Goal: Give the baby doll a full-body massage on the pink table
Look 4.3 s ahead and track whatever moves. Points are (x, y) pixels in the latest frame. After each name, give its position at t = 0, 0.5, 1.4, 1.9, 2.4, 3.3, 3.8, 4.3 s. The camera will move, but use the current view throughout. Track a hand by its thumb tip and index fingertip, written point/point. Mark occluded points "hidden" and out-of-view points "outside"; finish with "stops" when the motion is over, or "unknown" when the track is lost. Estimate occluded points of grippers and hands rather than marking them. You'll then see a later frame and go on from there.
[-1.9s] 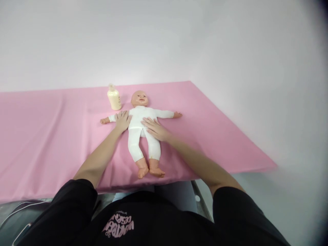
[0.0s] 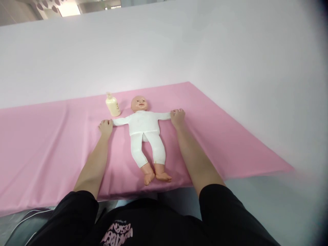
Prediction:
left hand: (111, 120)/(111, 122) (111, 120)/(105, 117) (115, 118)/(116, 115) (106, 119)/(108, 118) unknown
right hand: (172, 111)/(173, 111) (172, 111)/(182, 106) (171, 111)/(178, 106) (176, 111)/(181, 107) (156, 118)/(153, 110) (175, 109)/(179, 104) (173, 111)/(177, 106) (166, 111)/(172, 100)

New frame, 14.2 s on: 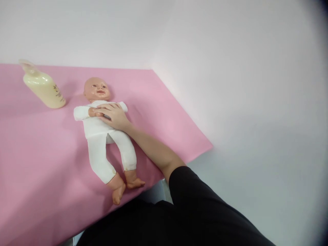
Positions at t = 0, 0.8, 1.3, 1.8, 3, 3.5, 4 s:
right hand: (99, 115)/(94, 112) (98, 116)/(94, 111) (99, 117)/(93, 113) (99, 117)/(93, 112) (98, 118)/(93, 113) (125, 100)/(131, 89) (127, 101)/(129, 89)

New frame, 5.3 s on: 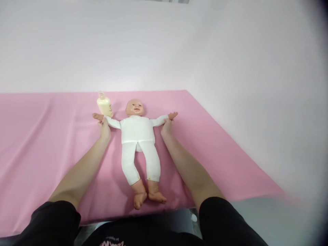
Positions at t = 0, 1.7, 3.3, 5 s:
left hand: (103, 118)/(103, 120) (109, 117)/(102, 110) unknown

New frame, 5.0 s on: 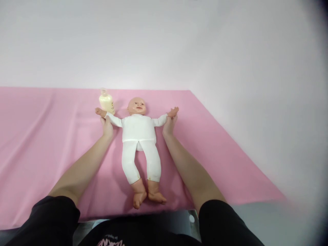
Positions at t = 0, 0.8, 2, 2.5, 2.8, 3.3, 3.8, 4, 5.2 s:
left hand: (106, 116)/(106, 113) (130, 123)/(130, 116) (120, 117)/(112, 107) (122, 119)/(120, 112) (121, 119)/(121, 115) (127, 124)/(122, 116) unknown
right hand: (167, 116)/(175, 106) (150, 125)/(144, 114) (157, 116)/(167, 107) (155, 116)/(157, 108) unknown

